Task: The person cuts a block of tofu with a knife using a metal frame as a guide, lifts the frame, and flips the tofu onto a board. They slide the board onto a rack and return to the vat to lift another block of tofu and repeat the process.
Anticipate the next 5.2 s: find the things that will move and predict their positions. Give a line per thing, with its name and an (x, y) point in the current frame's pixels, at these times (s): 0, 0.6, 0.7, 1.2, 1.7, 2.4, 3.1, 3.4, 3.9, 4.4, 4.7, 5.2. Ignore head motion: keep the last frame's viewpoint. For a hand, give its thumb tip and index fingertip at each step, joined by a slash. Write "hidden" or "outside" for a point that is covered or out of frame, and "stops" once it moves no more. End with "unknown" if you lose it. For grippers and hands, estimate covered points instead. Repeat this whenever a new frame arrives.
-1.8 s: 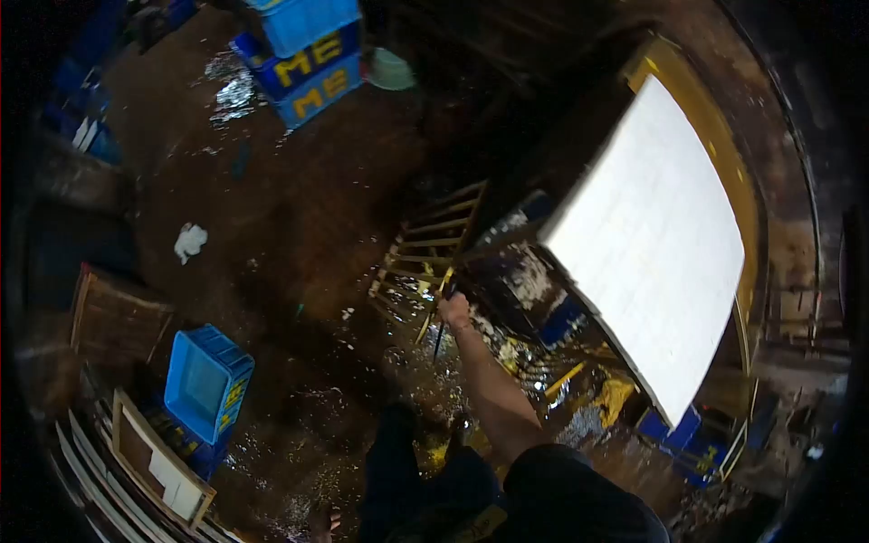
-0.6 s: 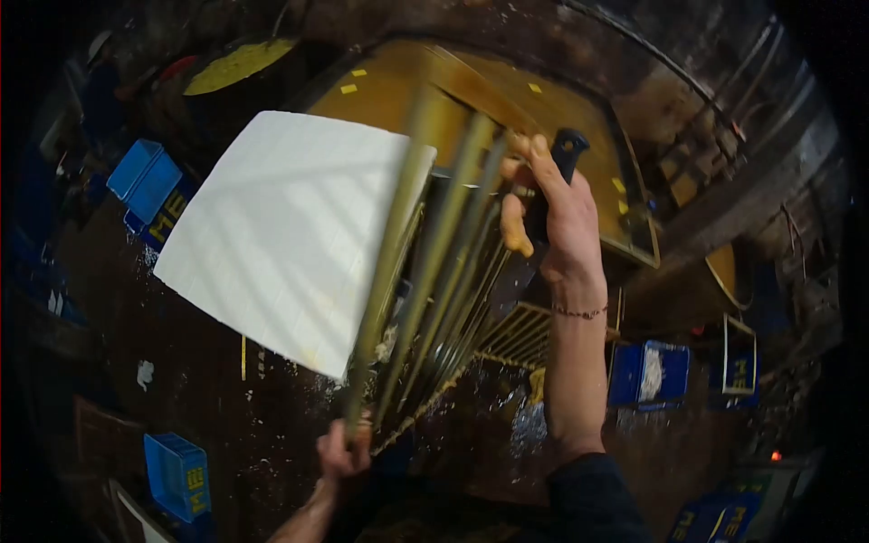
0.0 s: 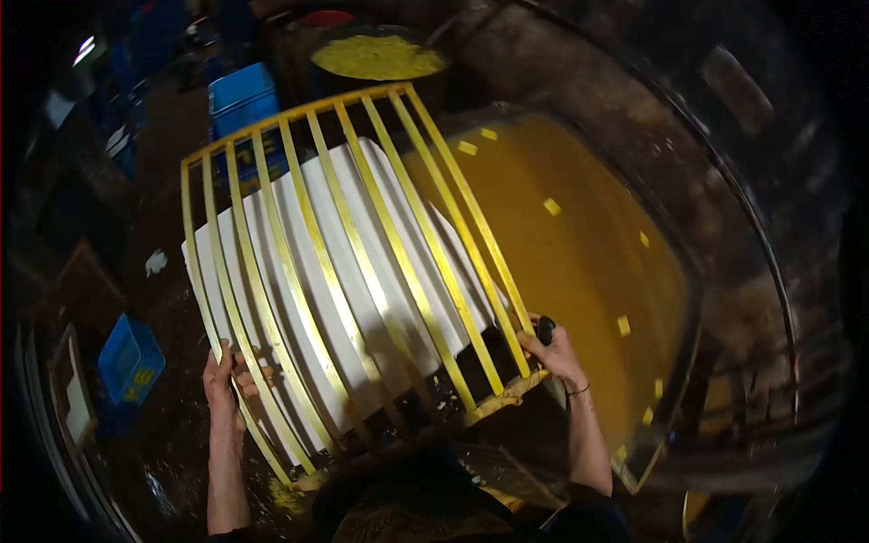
yellow slatted metal cutting frame: (350, 278) (339, 273) (338, 273) (335, 273) (340, 272) (329, 274) (330, 285) (331, 286) (341, 284) (346, 270) stops
black-handled knife: (543, 331) (500, 284) (505, 283) (505, 281) (510, 277) (516, 272) (519, 274) (518, 274) (565, 249) (513, 305) (386, 114) (440, 197)
left hand: (224, 343)/(231, 335) (240, 355)/(229, 352) (240, 353)/(228, 351) (242, 349)/(229, 345) (277, 425)/(265, 431) (313, 458)/(309, 459) (317, 463)/(311, 458) (319, 464)/(310, 459) (314, 467)/(302, 464) (447, 341)/(439, 333) (370, 285)/(339, 252) (378, 289)/(333, 259)
right hand: (519, 332)/(519, 318) (493, 290)/(490, 280) (494, 288)/(493, 280) (488, 282)/(482, 269) (498, 274)/(490, 273) (496, 283)/(489, 272) (496, 285)/(489, 273) (498, 282)/(494, 276) (551, 232)/(544, 237) (504, 304)/(484, 296) (381, 109)/(381, 110) (428, 200)/(437, 205)

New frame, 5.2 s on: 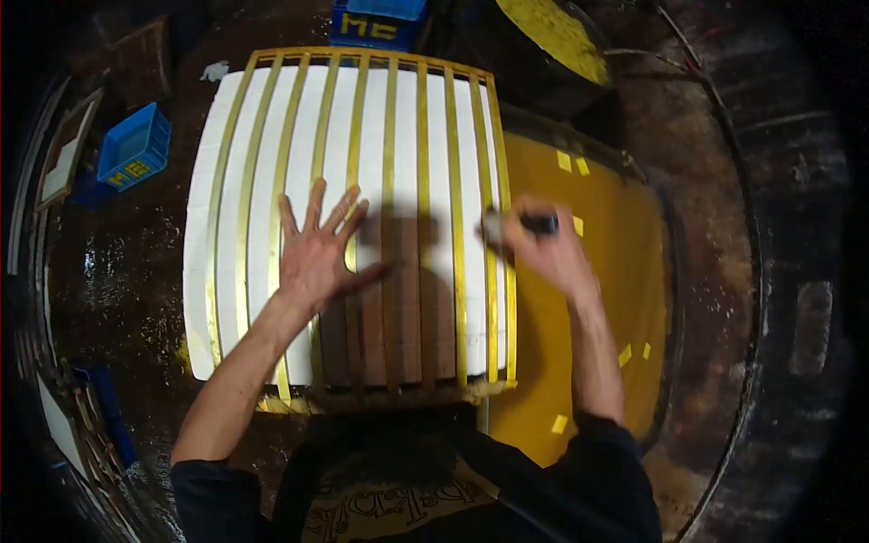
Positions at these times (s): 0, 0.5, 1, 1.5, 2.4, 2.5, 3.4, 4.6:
black-handled knife: (519, 224) (516, 138) (483, 274) (422, 50) (396, 76) (388, 192) (347, 390) (282, 47)
left hand: (384, 264)/(359, 199) (382, 263)/(362, 196) (382, 264)/(362, 196) (382, 263)/(355, 201) (222, 177)/(221, 143) (223, 176)/(222, 141) (224, 177)/(222, 143) (222, 178)/(215, 144)
right hand: (505, 219)/(509, 229) (512, 127)/(512, 127) (469, 279)/(470, 286) (408, 43)/(416, 44) (383, 74)/(395, 75) (370, 190)/(382, 211) (334, 392)/(338, 387) (270, 43)/(284, 42)

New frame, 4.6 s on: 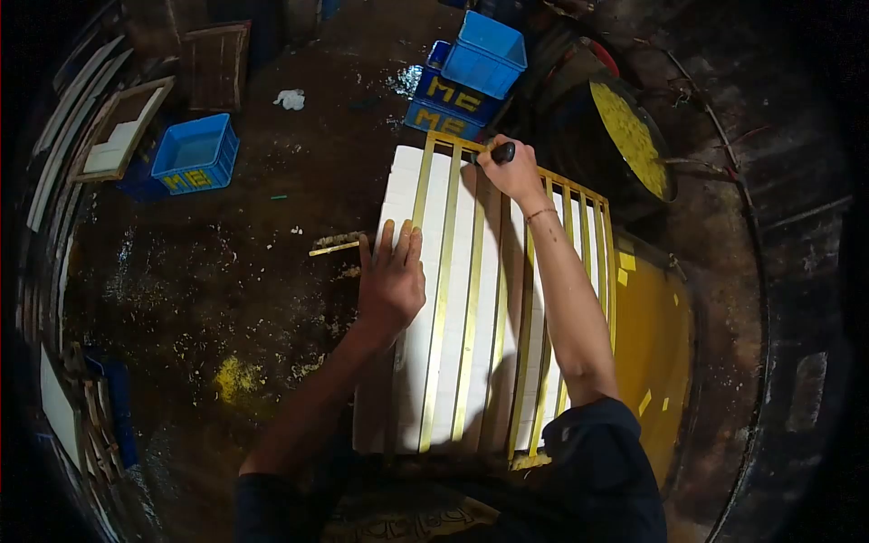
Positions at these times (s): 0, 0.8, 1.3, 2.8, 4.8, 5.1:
yellow slatted metal cutting frame: (513, 292) (513, 292) (513, 292) (513, 292) (364, 459) (440, 416)
black-handled knife: (494, 155) (460, 144) (459, 412) (426, 488) hidden (403, 442)
left hand: (415, 263)/(415, 229) (417, 264)/(412, 228) (417, 263)/(415, 227) (417, 388)/(432, 350) (290, 399)/(311, 393) (316, 231)/(325, 230)
right hand: (485, 147)/(493, 149) (448, 139)/(461, 138) (460, 412)/(464, 406) (423, 470)/(427, 468) (369, 453)/(371, 449) (387, 475)/(393, 473)

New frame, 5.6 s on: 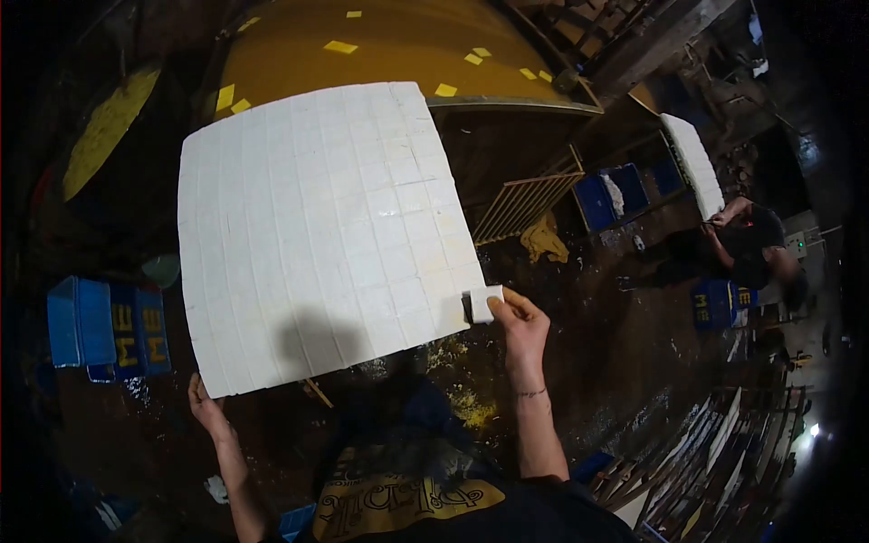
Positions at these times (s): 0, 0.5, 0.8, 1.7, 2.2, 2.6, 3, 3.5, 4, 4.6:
large white tofu slab: (323, 233) (323, 232) (324, 195) (347, 101) (382, 75) (360, 66) hidden hidden hidden hidden
stained wooden board: (478, 326) (475, 305) (484, 248) (351, 111) (374, 70) (338, 50) (293, 32) (291, 20) (264, 7) (356, 233)
small white tofu piece: (486, 303) (472, 275) (474, 208) (456, 60) (443, 9) (324, 14) hidden hidden hidden hidden
left hand: (201, 375)/(196, 367) (201, 363)/(211, 338) (179, 317)/(190, 291) (216, 139)/(226, 144) (222, 226)/(205, 234) (233, 249)/(214, 241) (229, 256)/(208, 241) (220, 221)/(205, 227) (292, 32)/(342, 26) (337, 341)/(352, 327)
right hand: (491, 296)/(494, 285) (469, 296)/(458, 286) (481, 248)/(466, 236) (458, 85)/(455, 77) (445, 13)/(442, 12) (336, 4)/(350, 5) (270, 60)/(280, 37) outside (366, 7)/outside (448, 215)/(450, 193)

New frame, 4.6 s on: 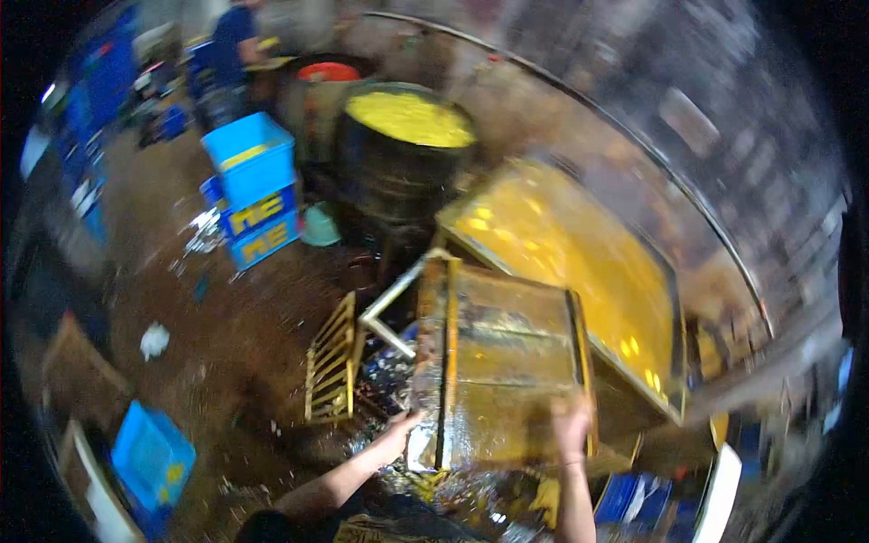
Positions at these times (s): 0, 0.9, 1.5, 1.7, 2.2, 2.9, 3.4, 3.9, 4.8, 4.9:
stained wooden board: (500, 367) outside hidden hidden hidden hidden hidden hidden hidden hidden
right hand: (552, 404)/(563, 394) outside unknown

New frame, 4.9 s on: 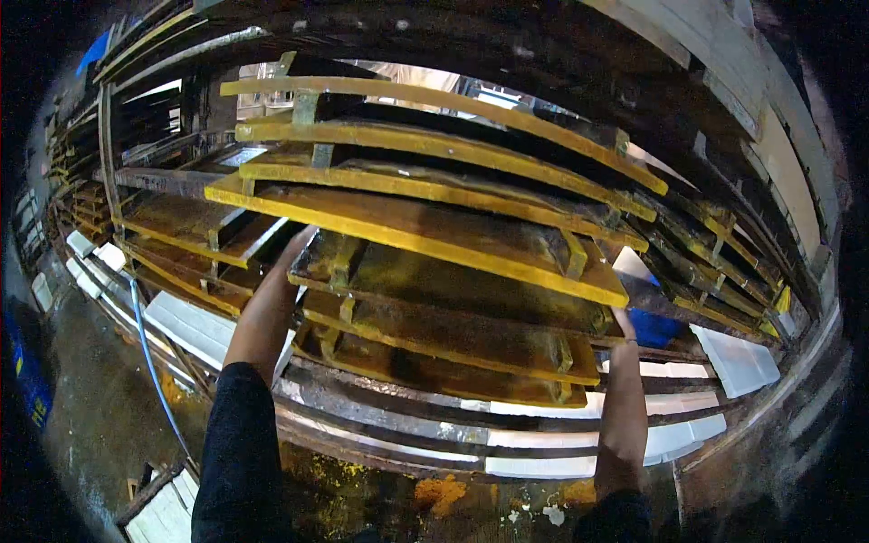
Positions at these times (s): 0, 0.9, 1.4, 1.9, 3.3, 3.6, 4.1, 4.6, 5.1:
stained wooden board: (455, 285) (465, 297) (460, 299) (427, 266) (454, 288) (452, 294) (425, 301) hidden hidden
left hand: (340, 205)/(356, 215) (347, 200)/(363, 207) (356, 198)/(371, 204) (340, 211)/(360, 210) (286, 270)/(271, 261) (277, 271)/(266, 263) (260, 366)/(245, 348) (219, 311)/(217, 299) (204, 280)/(202, 281)
right hand: (611, 285)/(603, 283) (603, 285)/(602, 280) (485, 366)/(487, 316) (456, 303)/(449, 266) (615, 321)/(614, 313) (613, 326)/(607, 315) (505, 449)/(506, 448) (251, 346)/(261, 335) (295, 332)/(310, 329)

